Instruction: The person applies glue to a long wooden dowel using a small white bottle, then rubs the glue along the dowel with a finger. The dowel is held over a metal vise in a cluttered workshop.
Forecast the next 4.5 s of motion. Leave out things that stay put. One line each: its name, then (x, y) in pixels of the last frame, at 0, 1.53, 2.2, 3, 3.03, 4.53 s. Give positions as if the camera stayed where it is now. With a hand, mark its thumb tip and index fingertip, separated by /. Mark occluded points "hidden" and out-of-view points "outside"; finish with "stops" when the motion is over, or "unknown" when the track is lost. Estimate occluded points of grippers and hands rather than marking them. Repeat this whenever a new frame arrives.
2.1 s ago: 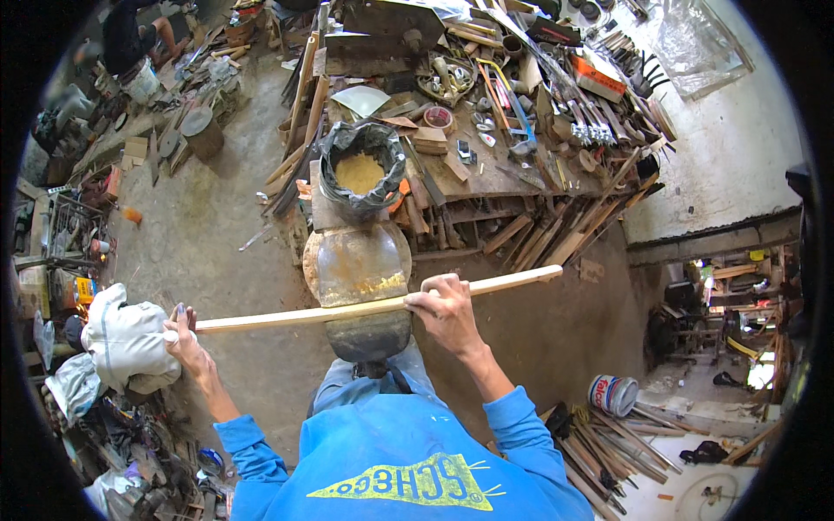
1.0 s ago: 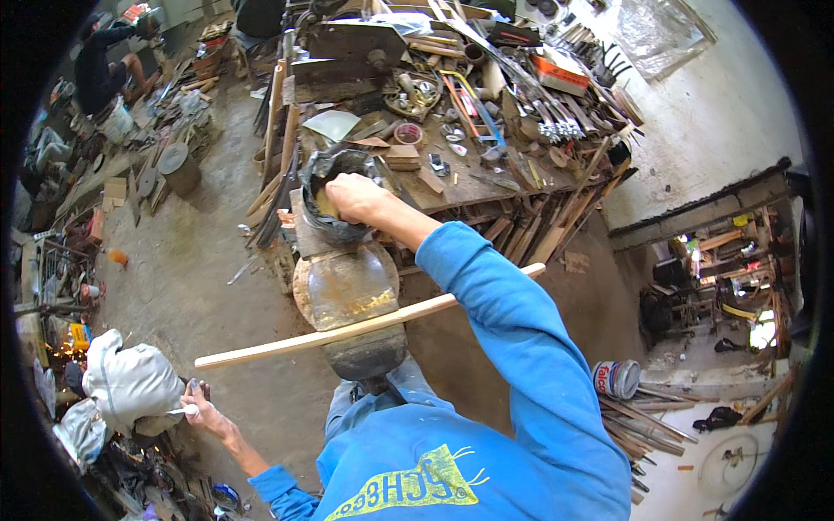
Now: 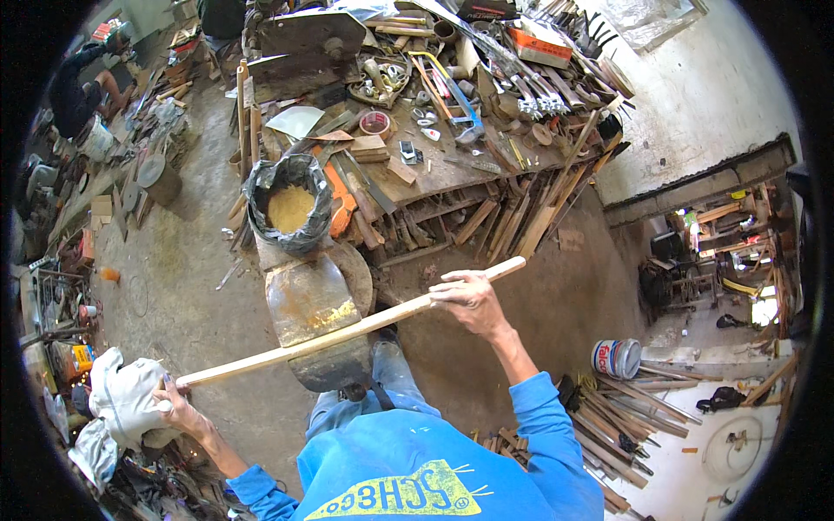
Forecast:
small white glue bottle: (163, 406) (171, 371) (168, 369) (342, 385) (341, 387) (334, 393)
left hand: (165, 378)/(167, 377) (177, 343)/(184, 358) (174, 339)/(173, 351) (335, 388)/(329, 371) (322, 392)/(315, 377) (186, 341)/(185, 330)
right hand: (428, 309)/(423, 300) (421, 321)/(443, 290) (273, 405)/(257, 371) (342, 397)/(345, 382) (340, 397)/(344, 382) (326, 391)/(338, 383)

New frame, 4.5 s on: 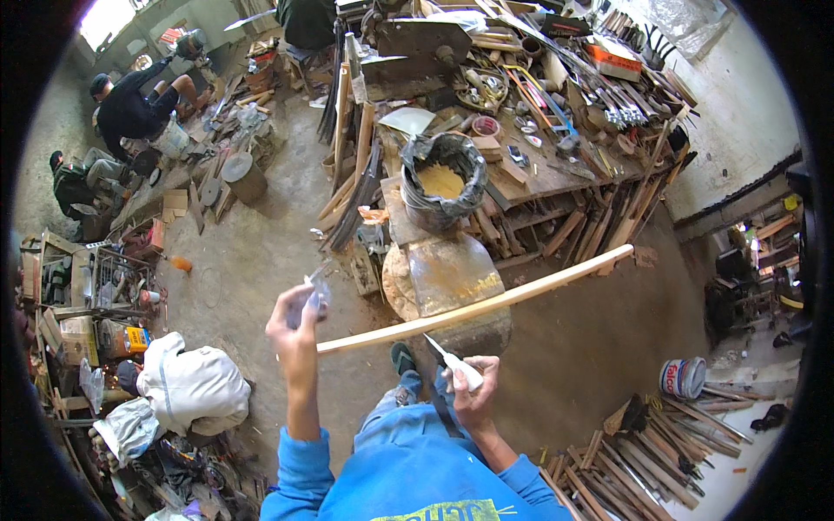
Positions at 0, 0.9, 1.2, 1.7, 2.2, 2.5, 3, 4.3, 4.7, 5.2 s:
small white glue bottle: (463, 371) (461, 363) (463, 363) (462, 362) (471, 360) (486, 356) (472, 362) (533, 340) (547, 334) (569, 324)
cigarette: (313, 281) (308, 301) stops
left hand: (310, 304)/(308, 294) (308, 309)/(297, 310) stops
right hand: (455, 369)/(467, 361) (455, 363)/(466, 356) (459, 362)/(468, 356) (458, 363)/(467, 357) (469, 361)/(477, 355) (485, 356)/(491, 351) (470, 362)/(477, 355) (533, 339)/(536, 339) (545, 333)/(548, 333) (571, 322)/(572, 324)

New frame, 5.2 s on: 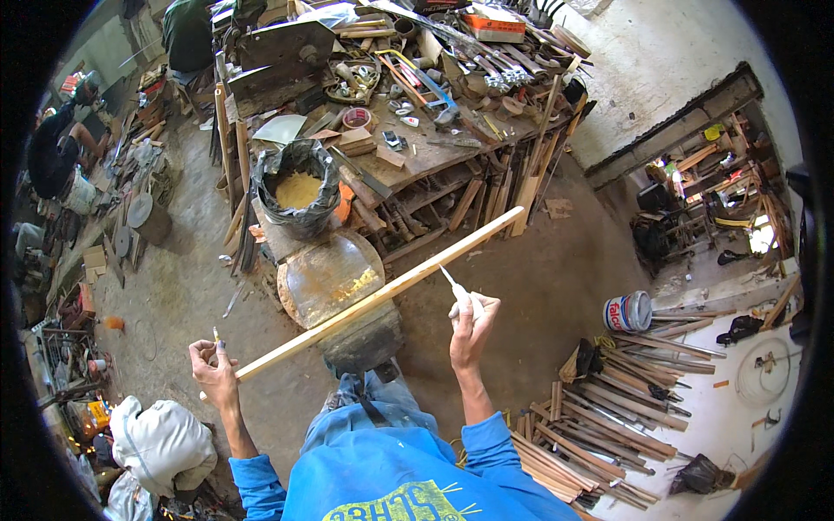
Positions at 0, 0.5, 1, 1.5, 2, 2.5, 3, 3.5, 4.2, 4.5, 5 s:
small white glue bottle: (467, 301) (464, 298) (467, 297) (440, 317) (368, 364) (367, 367) (408, 342) (428, 331) (494, 285) stops
right hand: (467, 299)/(470, 301) (469, 293)/(469, 296) (471, 294)/(470, 298) (439, 316)/(443, 315) (354, 370)/(369, 359) (352, 372)/(369, 362) (398, 345)/(410, 342) (422, 333)/(434, 334) (490, 283)/(495, 276) stops

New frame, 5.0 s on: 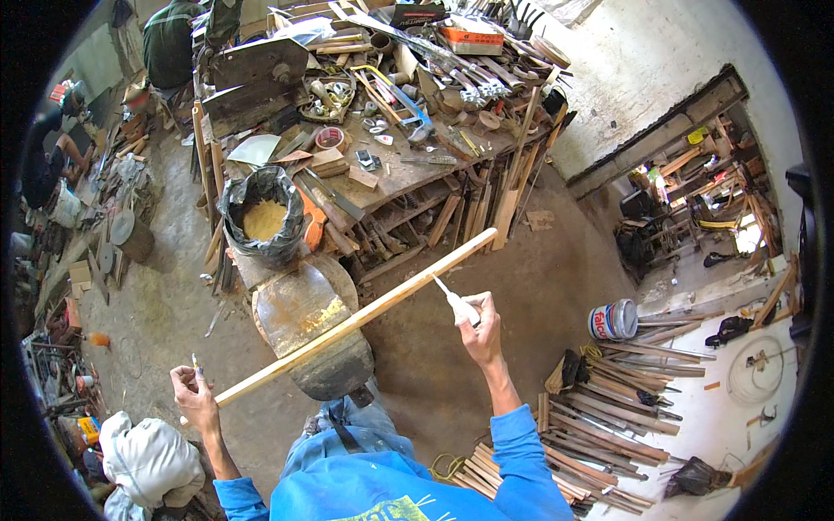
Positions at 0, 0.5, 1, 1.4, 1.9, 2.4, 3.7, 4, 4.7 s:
long wooden dowel: (347, 327) (347, 327) (347, 327) (347, 327) (347, 327) (343, 314) (329, 335) (326, 341) (326, 341)
small white glue bottle: (463, 309) (488, 286) (278, 213) stops
cigarette: (195, 361) (193, 360) outside hidden hidden hidden hidden hidden hidden
dark metal vise handle: (344, 434) (344, 434) (344, 434) (344, 434) (355, 414) (340, 458) (354, 456) (356, 407) (372, 392)
left hand: (195, 370)/(191, 371) (194, 367)/(191, 367) outside outside (266, 381)/(249, 383) (259, 383)/(246, 382) (246, 397)/(234, 390) stops
right hand: (457, 312)/(465, 303) (478, 285)/(486, 285) (322, 222)/(346, 207) (409, 362)/(400, 367) (356, 386)/(357, 376) (361, 455)/(364, 439) (419, 281)/(407, 275) (343, 387)/(344, 379) (376, 364)/(376, 355)

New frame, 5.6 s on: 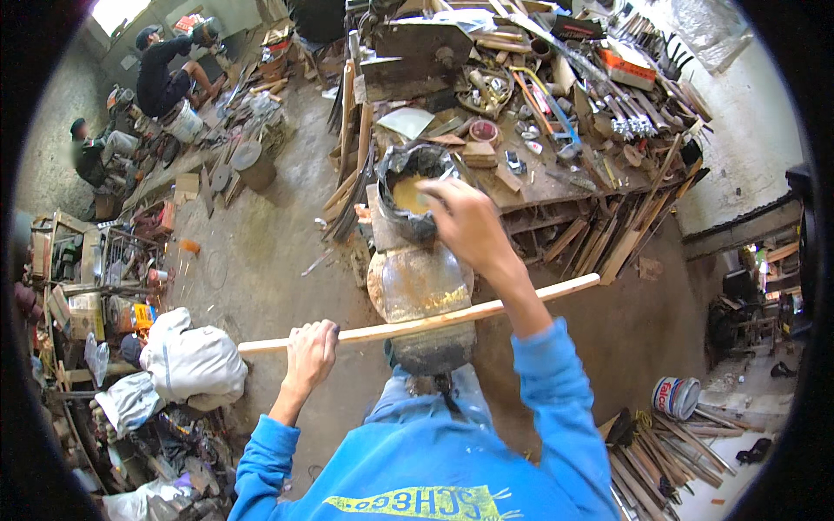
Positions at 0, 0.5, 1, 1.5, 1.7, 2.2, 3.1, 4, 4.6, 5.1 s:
left hand: (337, 330)/(333, 333) (326, 332)/(327, 330) (299, 385)/(300, 379) (334, 391)/(337, 389) (345, 414)/(349, 413) (355, 409)/(358, 408) (349, 391)/(352, 390) (367, 392)/(369, 387) (481, 392)/(490, 359) (500, 362)/(505, 321)
right hand: (441, 202)/(432, 189) (416, 202)/(412, 194) (470, 318)/(471, 311) (472, 320)/(471, 314) (502, 313)/(500, 305) (395, 338)/(396, 331) (499, 330)/(524, 301) (497, 350)/(504, 333) (440, 388)/(441, 389) (502, 368)/(501, 370)

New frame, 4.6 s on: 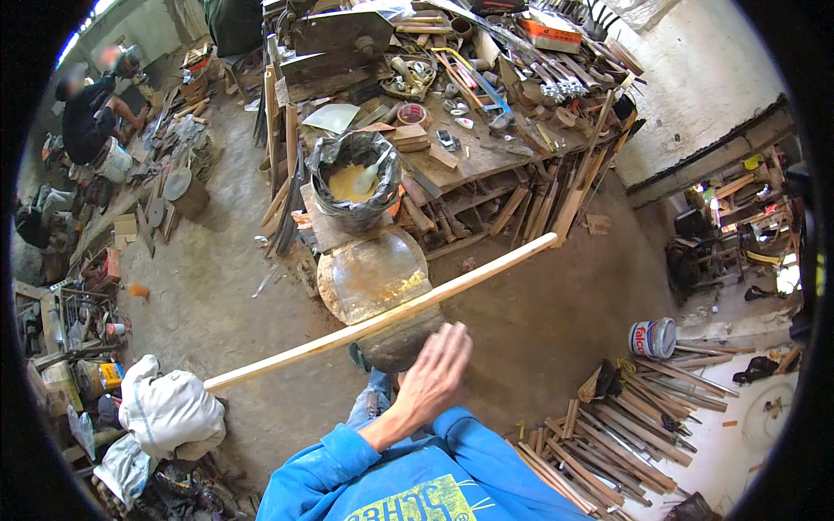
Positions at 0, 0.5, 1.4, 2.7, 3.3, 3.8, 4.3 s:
small white glue bottle: (367, 178) (367, 178) (353, 167) (403, 365) (406, 367) (402, 370) (399, 369)
cigarette: hidden hidden hidden hidden hidden (222, 331) (258, 312)
left hand: (463, 376)/(464, 340) (474, 341)/(470, 298) (365, 175)/(353, 169) outside outside (261, 354)/(217, 335) (271, 326)/(264, 318)
right hand: (418, 381)/(419, 382) (475, 347)/(475, 349) (453, 222)/(455, 194) (396, 372)/(404, 356) (400, 373)/(406, 360) (397, 377)/(403, 363) (392, 376)/(399, 362)

